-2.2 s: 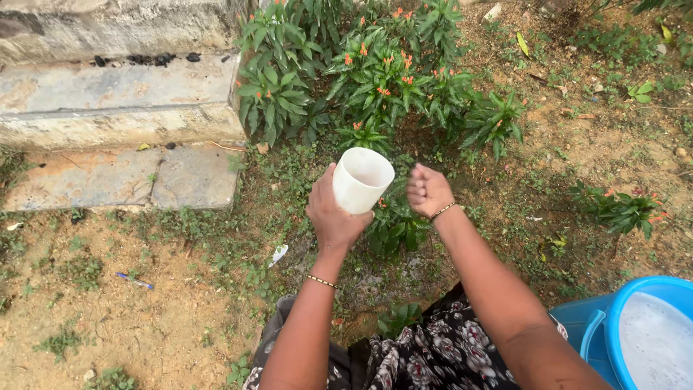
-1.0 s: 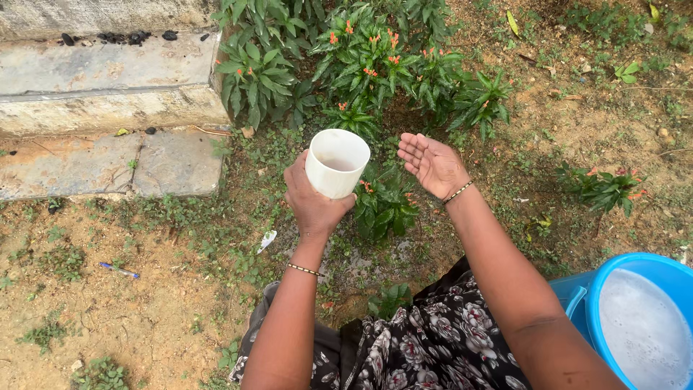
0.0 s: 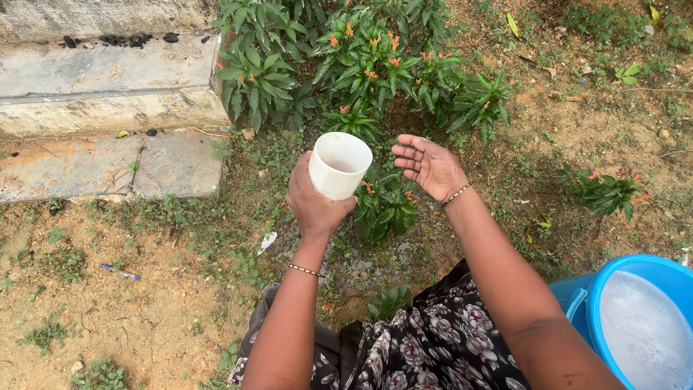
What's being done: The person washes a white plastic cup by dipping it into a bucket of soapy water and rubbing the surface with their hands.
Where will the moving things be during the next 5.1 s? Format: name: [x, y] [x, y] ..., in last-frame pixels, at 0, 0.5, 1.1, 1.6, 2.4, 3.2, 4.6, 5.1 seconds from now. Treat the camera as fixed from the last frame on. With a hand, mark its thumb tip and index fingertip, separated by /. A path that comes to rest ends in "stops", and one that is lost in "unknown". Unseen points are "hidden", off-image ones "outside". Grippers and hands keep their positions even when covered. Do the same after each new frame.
white plastic cup: [339, 168] [354, 176] [352, 184] [351, 186] [350, 169] [333, 167] [345, 170] [363, 180]
left hand: [351, 198]/[309, 153] [355, 202]/[327, 156] [356, 201]/[344, 158] [354, 204]/[351, 160] [361, 197]/[323, 153] [347, 194]/[304, 154] [356, 199]/[317, 155] [370, 204]/[338, 159]
right hand: [417, 141]/[402, 139] [395, 160]/[386, 161] [393, 164]/[386, 173] [391, 170]/[381, 176] [405, 150]/[416, 159] [389, 148]/[375, 145] [399, 145]/[378, 150] [388, 180]/[374, 173]

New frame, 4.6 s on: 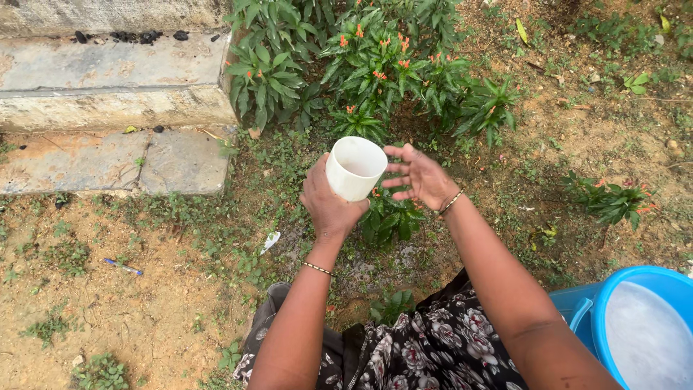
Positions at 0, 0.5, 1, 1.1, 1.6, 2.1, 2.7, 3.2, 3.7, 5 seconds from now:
white plastic cup: [354, 170] [371, 181] [367, 187] [367, 185] [362, 178] [359, 182] [359, 163] [350, 166] [335, 165] [342, 172]
left hand: [364, 200]/[327, 155] [378, 205]/[348, 159] [370, 220]/[346, 165] [368, 219]/[344, 166] [361, 203]/[340, 159] [361, 198]/[355, 157] [368, 194]/[333, 150] [360, 197]/[321, 154] [348, 195]/[306, 154] [354, 203]/[312, 159]
right hand: [408, 146]/[387, 152] [397, 181]/[382, 174] [394, 182]/[376, 175] [391, 179]/[375, 171] [407, 152]/[389, 161] [392, 165]/[381, 169] [426, 137]/[435, 147] [406, 146]/[413, 156] [394, 154]/[380, 155] [424, 160]/[406, 164]

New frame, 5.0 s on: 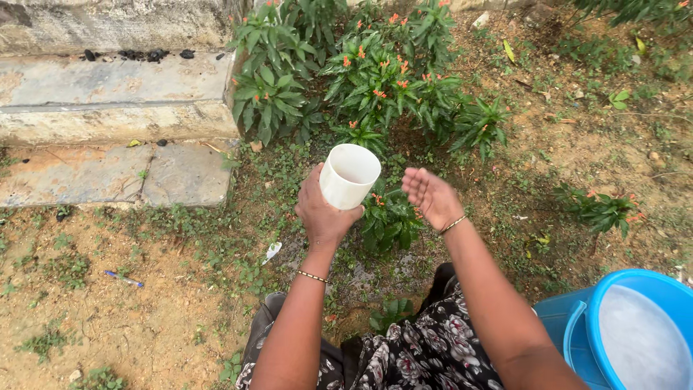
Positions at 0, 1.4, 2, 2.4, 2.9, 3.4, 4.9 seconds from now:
white plastic cup: [348, 178] [364, 191] [364, 192] [367, 182] [352, 181] [348, 181] [373, 196]
left hand: [359, 208]/[320, 165] [367, 207]/[362, 167] [365, 208]/[365, 169] [370, 211]/[343, 165] [357, 211]/[325, 167] [355, 209]/[321, 166] [376, 223]/[344, 185]
right hand: [424, 168]/[407, 171] [400, 179]/[391, 185] [396, 183]/[389, 188] [416, 166]/[422, 171] [402, 166]/[388, 166] [424, 149]/[402, 147] [401, 196]/[383, 182]

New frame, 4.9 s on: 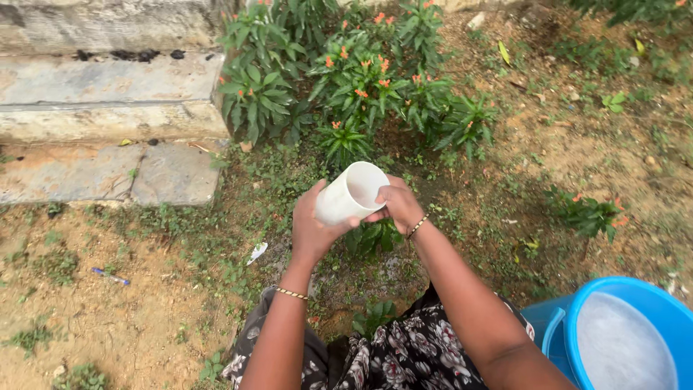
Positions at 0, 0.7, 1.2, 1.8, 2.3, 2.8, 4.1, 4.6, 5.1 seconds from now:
white plastic cup: [351, 195] [337, 191] [338, 186] [343, 187] [314, 166] [277, 162] [293, 168] [305, 166] [320, 170]
left hand: [352, 221]/[321, 183] [288, 209]/[315, 193] [295, 202]/[313, 188] [314, 199]/[311, 183] [271, 190]/[302, 172] [237, 193]/[269, 170] [250, 192]/[284, 174] [257, 191]/[293, 173] [267, 191]/[298, 175]
right hand: [379, 195]/[363, 181] [377, 185]/[355, 170] [402, 144]/[373, 154] [389, 159]/[373, 162] [398, 154]/[406, 163] [401, 126]/[409, 141] [402, 182]/[406, 172] [381, 194]/[379, 187] [388, 185]/[384, 181]

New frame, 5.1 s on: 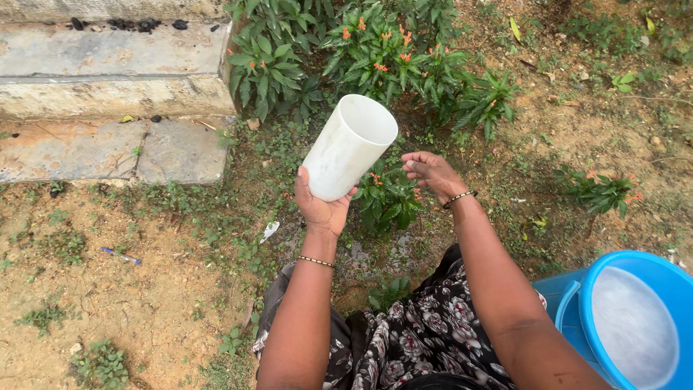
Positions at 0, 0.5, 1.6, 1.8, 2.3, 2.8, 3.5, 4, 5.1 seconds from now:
white plastic cup: [349, 147] [362, 154] [374, 169] [376, 169] [376, 171] [363, 160] [337, 150] [345, 150] [366, 156]
left hand: [297, 169]/[324, 153] [311, 174]/[344, 157] [341, 179]/[352, 170] [345, 177]/[355, 170] [350, 178]/[344, 168] [319, 178]/[349, 166] [293, 173]/[325, 158] [300, 172]/[331, 158] [323, 172]/[349, 165]
right hand: [410, 164]/[404, 160] [418, 166]/[414, 162] [433, 131]/[418, 125] [430, 133]/[421, 131] [422, 138]/[416, 137] [397, 143]/[395, 148] [426, 122]/[404, 123] [448, 123]/[426, 126] [437, 133]/[418, 137]

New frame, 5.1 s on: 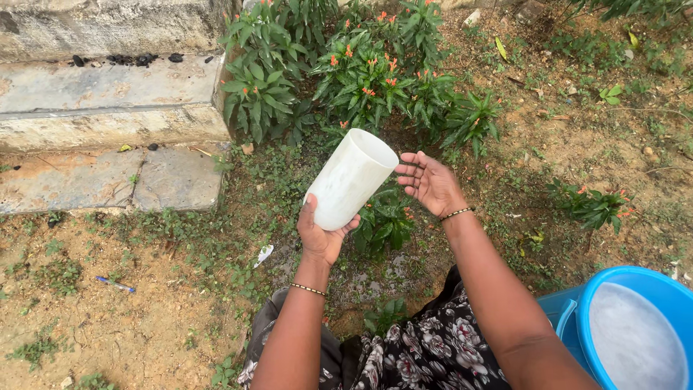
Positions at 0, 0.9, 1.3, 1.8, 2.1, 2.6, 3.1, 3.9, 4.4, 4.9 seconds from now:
white plastic cup: [351, 179] [366, 190] [367, 192] [366, 194] [366, 194] [362, 187] [321, 178] [316, 177] [322, 176] [343, 180]
left hand: [307, 196]/[336, 188] [327, 198]/[350, 196] [329, 199]/[349, 198] [330, 200]/[350, 199] [332, 200]/[350, 198] [320, 195]/[344, 190] [279, 200]/[310, 186] [272, 201]/[304, 184] [279, 199]/[310, 184] [298, 198]/[327, 186]
right hand: [422, 153]/[404, 158] [411, 155]/[401, 165] [410, 158]/[405, 169] [406, 164]/[398, 170] [402, 166]/[394, 171] [404, 158]/[403, 163] [395, 155]/[375, 156] [436, 139]/[407, 141] [458, 135]/[422, 139] [456, 137]/[424, 141]

